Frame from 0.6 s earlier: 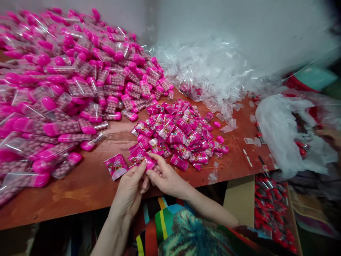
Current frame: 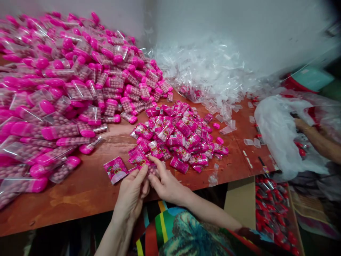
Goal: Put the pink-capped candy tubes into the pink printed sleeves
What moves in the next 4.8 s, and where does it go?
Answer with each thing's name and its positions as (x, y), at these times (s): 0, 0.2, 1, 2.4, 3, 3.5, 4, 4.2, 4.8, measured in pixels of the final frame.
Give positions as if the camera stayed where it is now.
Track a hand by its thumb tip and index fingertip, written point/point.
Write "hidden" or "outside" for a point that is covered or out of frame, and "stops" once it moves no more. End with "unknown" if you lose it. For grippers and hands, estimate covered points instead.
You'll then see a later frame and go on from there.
pink printed sleeve: (141, 159) (142, 162) (157, 168) hidden hidden hidden hidden hidden hidden
pink-capped candy tube: (91, 146) (91, 146) (91, 146) (91, 146) (88, 148) (111, 145) (138, 160) (140, 162) (142, 167)
pink printed sleeve: hidden hidden (133, 180) (113, 166) (71, 175) (82, 173) (110, 160) (117, 158) (127, 157)
left hand: (149, 165)/(147, 180) (150, 167)/(151, 183) (119, 175)/(124, 181) (123, 165)/(122, 179) (77, 176)/(72, 188) (90, 175)/(82, 189) (113, 160)/(107, 173) (119, 159)/(114, 172) (133, 158)/(134, 175)
right hand: (149, 176)/(148, 158) (150, 170)/(147, 156) (137, 195)/(136, 182) (126, 164)/(117, 159) (93, 149)/(88, 147) (113, 145)/(112, 152) (142, 156)/(139, 164) (144, 160)/(139, 164) (147, 164)/(141, 168)

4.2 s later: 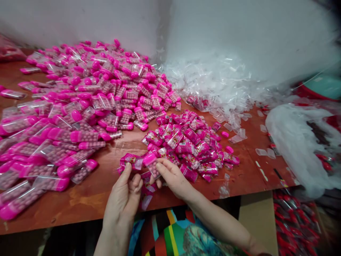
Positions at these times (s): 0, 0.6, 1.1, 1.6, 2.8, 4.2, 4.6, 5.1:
pink-capped candy tube: (152, 166) (154, 171) (158, 175) (154, 169) (160, 166) hidden hidden hidden
pink printed sleeve: (132, 161) (141, 160) (146, 163) (151, 167) (159, 166) hidden hidden hidden
pink-capped candy tube: (111, 136) (111, 136) (111, 136) (111, 136) (111, 136) (111, 136) (110, 137) (126, 141)
pink printed sleeve: hidden hidden hidden hidden (143, 197) (127, 170) (103, 161) (102, 164)
left hand: (133, 163)/(129, 174) (146, 162)/(146, 179) (155, 167)/(157, 179) (162, 172)/(162, 186) (120, 179)/(124, 185) (130, 166)/(130, 178) (109, 160)/(105, 168) (104, 165)/(97, 170)
right hand: (157, 164)/(151, 168) (158, 168)/(153, 172) (158, 173)/(155, 161) (162, 174)/(159, 168) (174, 166)/(161, 163) (134, 167)/(127, 162) (113, 143)/(110, 142) (126, 145)/(123, 144)

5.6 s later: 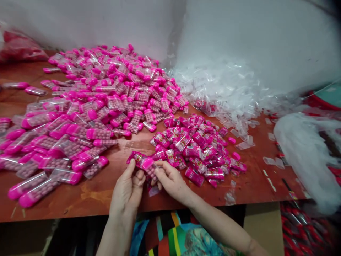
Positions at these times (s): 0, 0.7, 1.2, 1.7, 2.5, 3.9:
pink-capped candy tube: (150, 169) (164, 165) (161, 171) (164, 173) (165, 171) (164, 169)
pink printed sleeve: (137, 159) (145, 160) (148, 160) (151, 161) (159, 165) (162, 168)
left hand: (137, 160)/(137, 161) (145, 160)/(143, 161) (148, 161)/(148, 170) (159, 164)/(158, 175) (168, 170)/(167, 184) (173, 174)/(171, 190)
right hand: (155, 168)/(150, 167) (165, 172)/(165, 160) (160, 181)/(163, 164) (158, 184)/(164, 162) (167, 177)/(163, 162) (170, 178)/(166, 169)

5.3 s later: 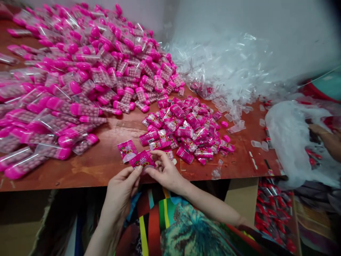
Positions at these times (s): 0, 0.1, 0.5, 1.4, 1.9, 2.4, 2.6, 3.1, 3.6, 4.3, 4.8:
pink-capped candy tube: (93, 119) (93, 119) (93, 119) (93, 119) (89, 120) (120, 132) (132, 137) (140, 141) (142, 145) (141, 147) (137, 150)
pink printed sleeve: (142, 160) (142, 157) (122, 164) (72, 149) (63, 143) (89, 139) (101, 135) (117, 133) (126, 133) (124, 136) (122, 141)
left hand: (145, 166)/(139, 176) (145, 163)/(139, 175) (127, 166)/(121, 180) (83, 149)/(83, 158) (75, 147)/(68, 153) (96, 140)/(89, 146) (104, 136)/(101, 140) (122, 133)/(119, 139) (138, 138)/(134, 149) (136, 138)/(133, 152) (132, 143)/(133, 155)
right hand: (147, 169)/(148, 154) (147, 163)/(147, 150) (148, 166)/(145, 154) (86, 152)/(73, 143) (93, 124)/(86, 118) (118, 126)/(117, 132) (131, 129)/(124, 133) (135, 146)/(136, 131) (139, 152)/(138, 133) (138, 152)/(142, 134) (133, 156)/(133, 137)

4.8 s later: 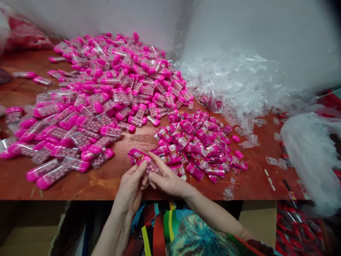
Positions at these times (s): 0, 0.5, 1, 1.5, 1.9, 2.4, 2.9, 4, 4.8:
pink printed sleeve: (139, 157) (142, 160) (146, 161) (148, 162) hidden hidden hidden hidden hidden
pink printed sleeve: hidden hidden hidden hidden (156, 176) (155, 179) (155, 183) (143, 202) (120, 145)
left hand: (148, 160)/(148, 172) (151, 161)/(149, 178) (150, 160)/(142, 152) (154, 163)/(145, 154) (133, 161)/(133, 156) (146, 180)/(144, 192) (156, 199)/(153, 216) (143, 204)/(144, 209) (123, 146)/(125, 152)
right hand: (148, 174)/(147, 153) (149, 172)/(149, 160) (154, 169)/(153, 161) (158, 170)/(155, 166) (188, 149)/(177, 151) (157, 200)/(157, 182) (159, 190)/(160, 181) (154, 193)/(151, 181) (126, 144)/(118, 138)

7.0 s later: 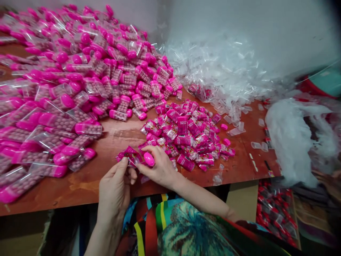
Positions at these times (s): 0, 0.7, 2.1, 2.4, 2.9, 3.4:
pink-capped candy tube: (149, 158) (155, 149) (154, 152) (157, 151) (151, 159) (149, 163)
pink printed sleeve: (132, 156) (128, 159) (142, 161) (145, 161) (133, 156) (133, 154)
left hand: (131, 158)/(132, 167) (127, 159)/(128, 169) (145, 162)/(146, 173) (146, 163)/(146, 173) (132, 159)/(132, 167) (134, 158)/(136, 167)
right hand: (138, 165)/(141, 152) (145, 153)/(145, 153) (149, 161)/(150, 145) (150, 159)/(151, 145) (148, 165)/(145, 147) (143, 173)/(146, 152)

